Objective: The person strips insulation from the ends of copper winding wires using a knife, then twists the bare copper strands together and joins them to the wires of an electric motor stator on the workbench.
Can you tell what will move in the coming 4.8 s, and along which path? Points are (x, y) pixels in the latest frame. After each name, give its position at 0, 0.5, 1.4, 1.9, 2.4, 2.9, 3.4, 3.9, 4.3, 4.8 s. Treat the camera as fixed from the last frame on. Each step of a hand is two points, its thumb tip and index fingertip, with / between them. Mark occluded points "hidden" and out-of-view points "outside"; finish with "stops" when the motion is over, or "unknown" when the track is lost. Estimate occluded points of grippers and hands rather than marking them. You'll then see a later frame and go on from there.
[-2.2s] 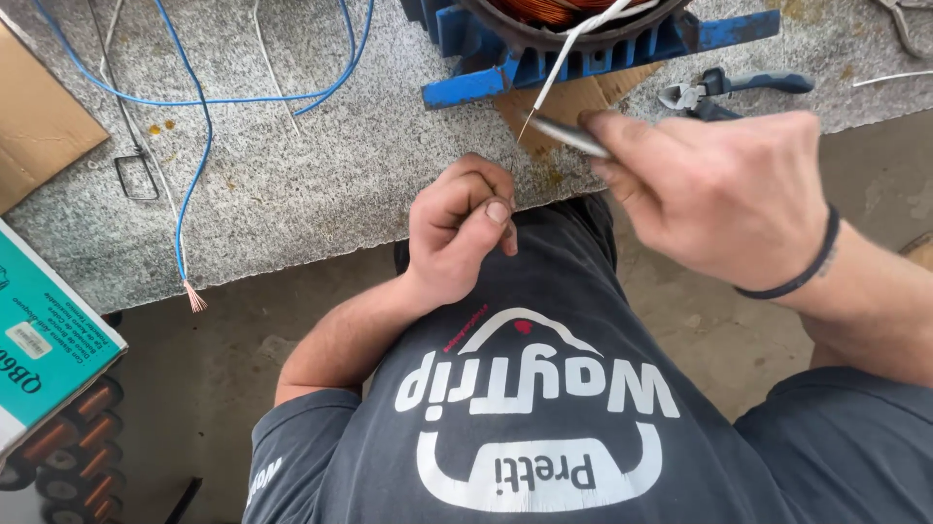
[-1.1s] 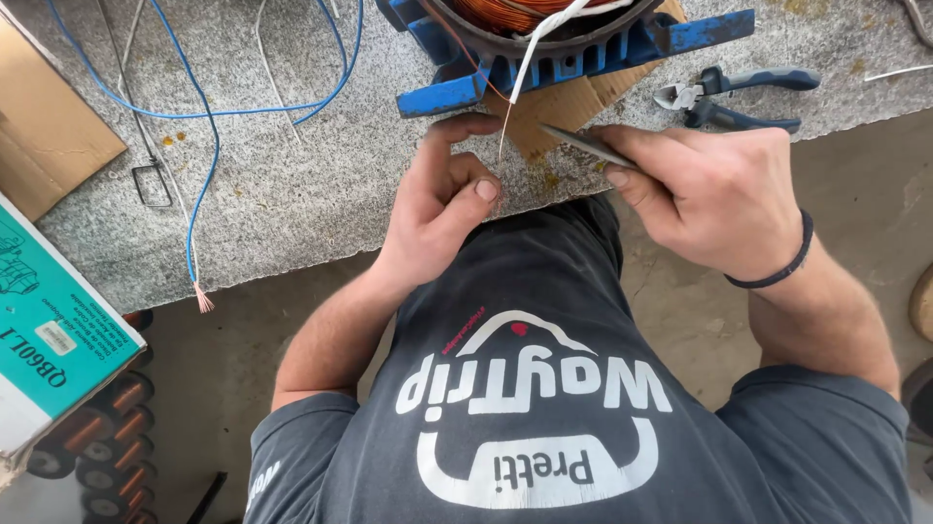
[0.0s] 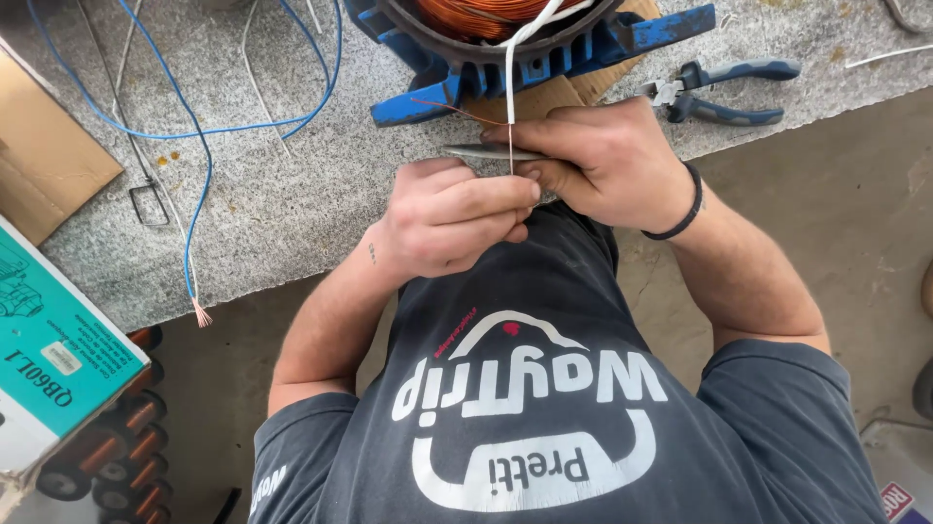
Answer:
steel knife: (499, 153) (506, 166) (506, 147) (525, 154) (543, 163) (510, 161) (499, 193) (485, 215) (506, 170) (557, 164)
thin copper winding wire end: (512, 151) (506, 155) (479, 160) (481, 137) (486, 150) (495, 164) (498, 162) (497, 167) (493, 165) (514, 169)
left hand: (525, 225)/(509, 219) (506, 235)/(504, 230) (420, 220)/(454, 236) (421, 211)/(453, 222) (425, 213)/(456, 229) (440, 221)/(469, 242) (439, 225)/(462, 241) (436, 227)/(460, 247) (435, 232)/(456, 245) (467, 241)/(477, 251)
right hand: (522, 165)/(502, 128) (522, 173)/(507, 140) (506, 179)/(492, 139) (527, 187)/(521, 144) (547, 163)/(571, 150) (511, 166)/(539, 148) (506, 176)/(535, 156) (510, 183)/(525, 168) (503, 193)/(522, 177) (571, 197)/(580, 180)

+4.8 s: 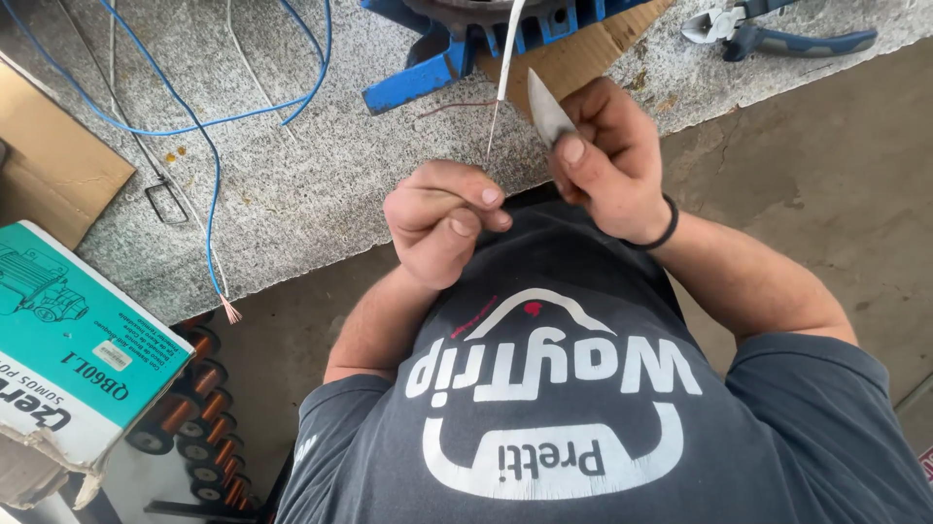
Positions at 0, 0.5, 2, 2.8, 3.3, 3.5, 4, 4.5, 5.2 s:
steel knife: (551, 116) (501, 154) (491, 98) (500, 126) (519, 95) (511, 83) (501, 92) (540, 122) (471, 161)
thin copper winding wire end: (493, 131) (491, 122) (479, 82) (494, 95) (492, 95) (485, 99) (454, 116) (458, 129) (454, 137)
left hand: (447, 219)/(463, 227) (452, 211)/(471, 216) (469, 199)/(448, 205) (467, 187)/(492, 195) (472, 187)/(492, 189) (463, 192)/(483, 196) (424, 199)/(446, 221) (417, 205)/(444, 228) (423, 219)/(447, 227)
right hand: (569, 155)/(580, 132) (518, 156)/(533, 141) (571, 109)/(544, 73) (521, 151)/(510, 98) (532, 129)/(520, 83) (525, 138)/(507, 97) (521, 142)/(501, 111) (549, 160)/(562, 127) (515, 146)/(502, 131)

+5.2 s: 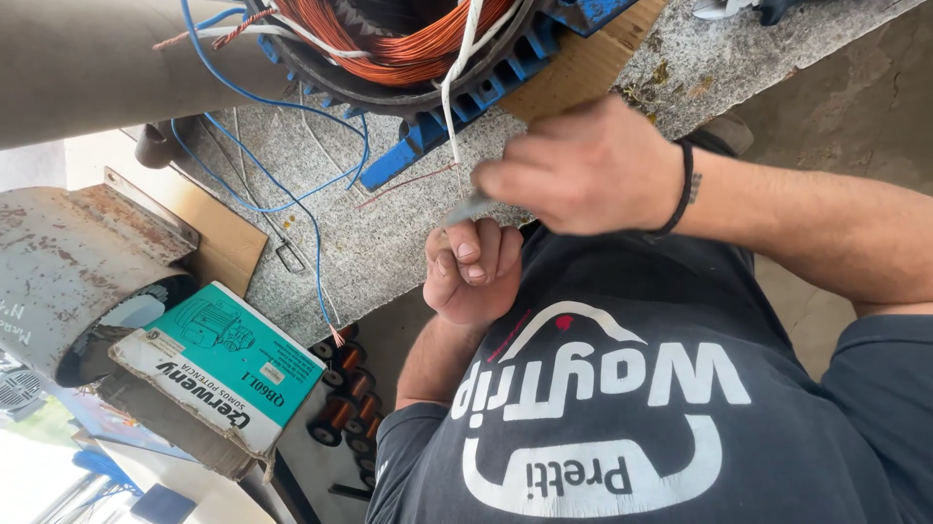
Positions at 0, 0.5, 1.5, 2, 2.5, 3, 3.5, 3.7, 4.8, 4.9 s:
steel knife: (471, 205) (486, 170) (568, 149) (558, 122) (521, 136) (554, 128) (599, 151) (652, 73) (475, 197) (457, 206)
thin copper winding wire end: (461, 182) (473, 181) (451, 144) (503, 137) (449, 129) (492, 131) (516, 134) (541, 103) (466, 185) hidden
thin copper winding wire end: (407, 182) (407, 182) (407, 182) (407, 182) (399, 180) (392, 177) (462, 170) (462, 173) (509, 152) (503, 155)
left hand: (439, 261)/(460, 266) (478, 251)/(492, 249) (489, 246)/(503, 253) (527, 232)/(514, 246) (329, 235)/(286, 215) (340, 232)/(313, 242) (429, 249)/(419, 240) (428, 260)/(411, 261) (498, 251)/(488, 257) (494, 251)/(486, 256)
right hand: (514, 182)/(494, 174) (555, 181)/(543, 171) (584, 167)/(581, 145) (555, 140)/(571, 116) (500, 188)/(491, 180) (541, 183)/(535, 176) (565, 177)/(565, 165) (604, 112)/(611, 106) (517, 205)/(489, 189) (507, 208)/(474, 191)

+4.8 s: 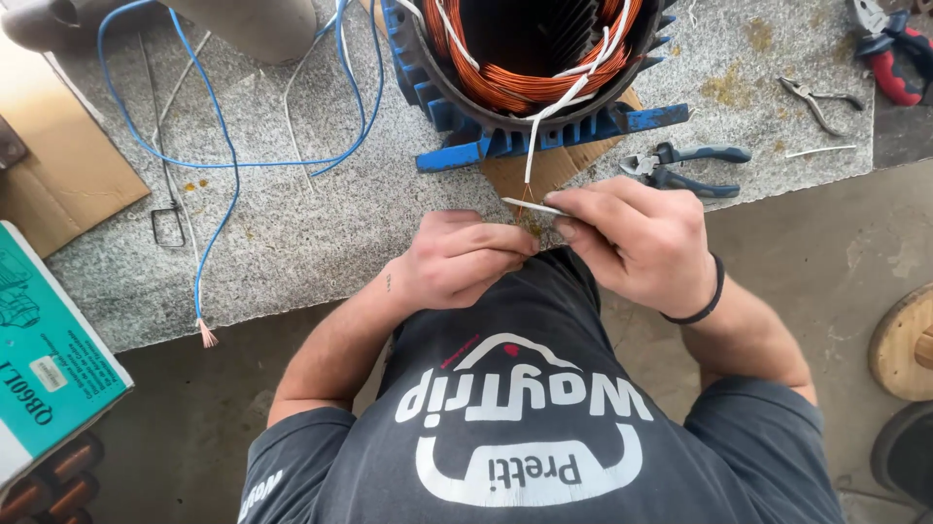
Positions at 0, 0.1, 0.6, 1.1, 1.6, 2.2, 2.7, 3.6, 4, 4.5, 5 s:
steel knife: (536, 207) (522, 208) (524, 187) (529, 212) (526, 214) (521, 194) (514, 190) (507, 199) (505, 193) (521, 170) (527, 179)
thin copper winding wire end: (523, 201) (519, 201) (515, 202) (514, 201) (513, 194) (506, 187) (511, 191) (512, 183) (506, 185) (513, 185) (515, 186)
left hand: (510, 262)/(509, 262) (509, 261)/(509, 260) (509, 254)/(503, 256) (507, 254)/(505, 254) (501, 246)/(501, 248) (495, 254)/(493, 243) (497, 255)/(495, 228) (483, 246)/(469, 230) (481, 245)/(465, 233) (481, 242)/(469, 235) (494, 254)/(488, 243)
right hand: (561, 222)/(558, 202) (557, 221)/(550, 198) (563, 216)/(557, 190) (573, 220)/(565, 197) (575, 213)/(569, 194) (575, 200)/(564, 178) (568, 200)/(559, 176) (561, 210)/(544, 184) (570, 210)/(558, 181) (577, 220)/(555, 201) (585, 197)/(569, 187)

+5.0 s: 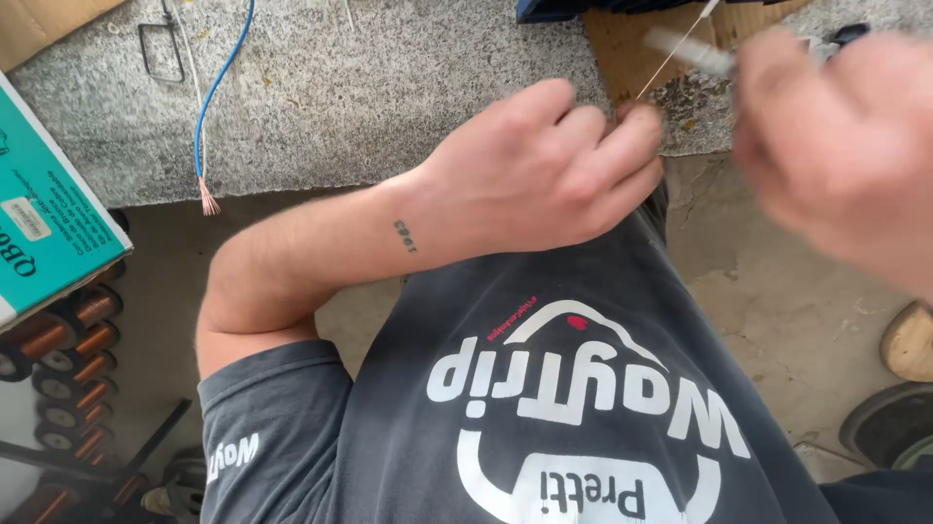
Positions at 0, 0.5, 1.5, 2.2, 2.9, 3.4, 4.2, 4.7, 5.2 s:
steel knife: (692, 51) (707, 60) (681, 100) (636, 154) (655, 128) (668, 114) (662, 135) (662, 132) (686, 99)
thin copper winding wire end: (668, 60) (653, 95) (613, 115) (613, 110) (614, 107) (600, 110) (634, 101) (652, 82) (657, 71)
left hand: (607, 163)/(601, 144) (603, 185)/(597, 176) (534, 179)/(541, 172) (532, 180)/(535, 175) (533, 176)/(541, 173) (528, 180)/(532, 172) (604, 184)/(598, 188) (598, 167)/(576, 172) (592, 157)/(586, 163)
right hand: (777, 103)/(765, 80) (763, 124)/(774, 96) (738, 134)/(741, 102) (707, 152)/(711, 122) (687, 152)/(710, 123) (698, 147)/(718, 126) (723, 171)/(738, 142) (747, 163)/(747, 117) (779, 140)/(787, 95)

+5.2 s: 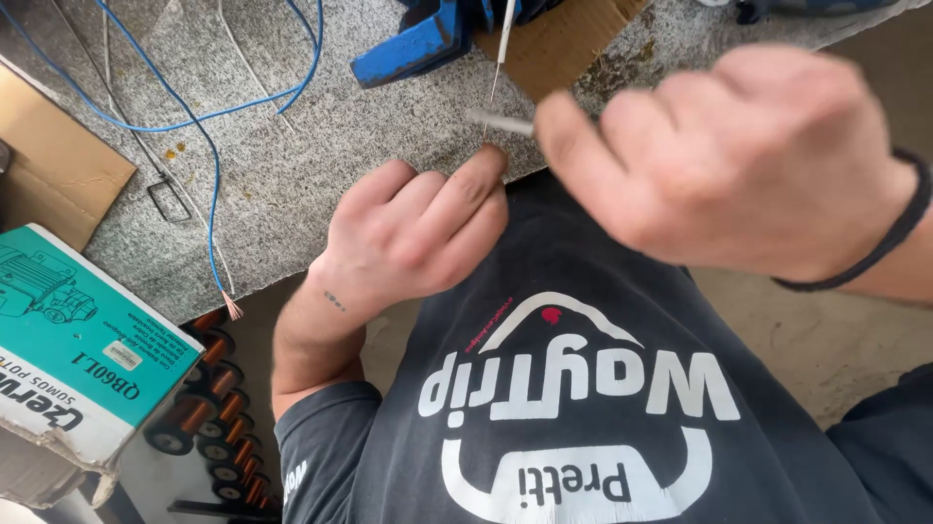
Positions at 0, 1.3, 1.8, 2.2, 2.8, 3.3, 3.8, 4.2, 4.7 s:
steel knife: (504, 122) hidden hidden hidden (469, 167) (462, 167) (472, 168) (503, 120) (631, 116)
thin copper winding wire end: (491, 99) (482, 119) (483, 123) (481, 126) (483, 129) (475, 127) (478, 127) (482, 137) (497, 117)
left hand: (470, 189)/(469, 195) (486, 206)/(470, 210) (487, 211)/(474, 212) (481, 213)/(468, 216) (429, 220)/(436, 210) (428, 222)/(432, 208) (431, 223)/(434, 211) (436, 228)/(439, 219) (497, 199)/(495, 202)
right hand: (605, 118)/(590, 80) (544, 138)/(575, 145) (530, 142)/(560, 135) (532, 132)/(570, 128) (513, 168)/(535, 148) (521, 158)/(529, 144) (516, 159)/(540, 141) (537, 146)/(561, 124) (645, 146)/(663, 88)

